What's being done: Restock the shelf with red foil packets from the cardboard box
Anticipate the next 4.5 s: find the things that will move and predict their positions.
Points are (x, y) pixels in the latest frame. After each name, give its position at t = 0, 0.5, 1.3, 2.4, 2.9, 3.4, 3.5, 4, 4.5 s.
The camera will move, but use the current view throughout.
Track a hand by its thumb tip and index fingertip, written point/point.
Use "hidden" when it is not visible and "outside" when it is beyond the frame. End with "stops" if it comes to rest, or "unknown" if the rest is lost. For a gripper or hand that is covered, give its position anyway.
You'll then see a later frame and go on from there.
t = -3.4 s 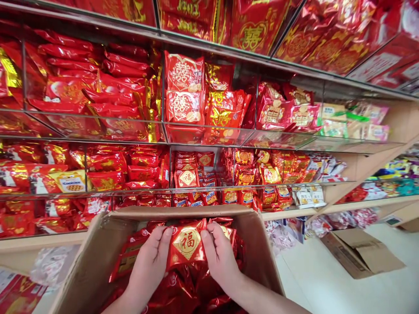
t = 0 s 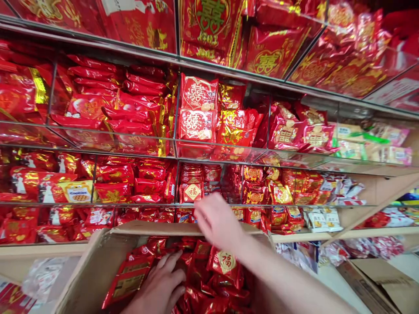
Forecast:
red foil packets with gold 福 diamond: hidden (188, 294) (189, 291) (210, 207) (191, 193) (190, 191) stops
left hand: (180, 285)/(184, 288) (177, 301)/(182, 302) (185, 262)/(181, 282) (168, 253)/(177, 247) (180, 260)/(183, 258) (182, 264)/(187, 268) (183, 266)/(187, 270) (186, 270)/(188, 276) (185, 290)/(194, 284)
right hand: (198, 212)/(194, 212) outside (199, 268)/(200, 276) (215, 208)/(218, 202) (193, 201)/(198, 186) unknown

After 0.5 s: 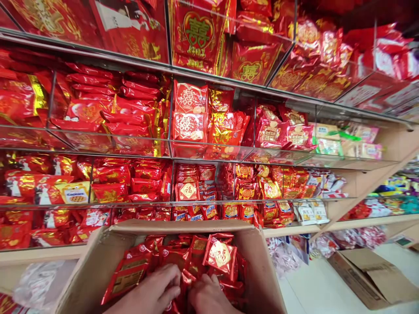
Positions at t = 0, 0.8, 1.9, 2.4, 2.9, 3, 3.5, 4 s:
red foil packets with gold 福 diamond: (185, 286) (186, 281) (204, 202) (187, 192) (185, 190) stops
left hand: (175, 292)/(179, 292) (181, 255)/(178, 273) (165, 246)/(174, 241) (177, 253)/(179, 252) (179, 257)/(184, 261) (180, 258)/(184, 263) (183, 262)/(185, 268) (182, 281)/(191, 276)
right hand: outside/(190, 312) (195, 260)/(196, 267) (209, 202)/(211, 198) (188, 200)/(194, 185) unknown

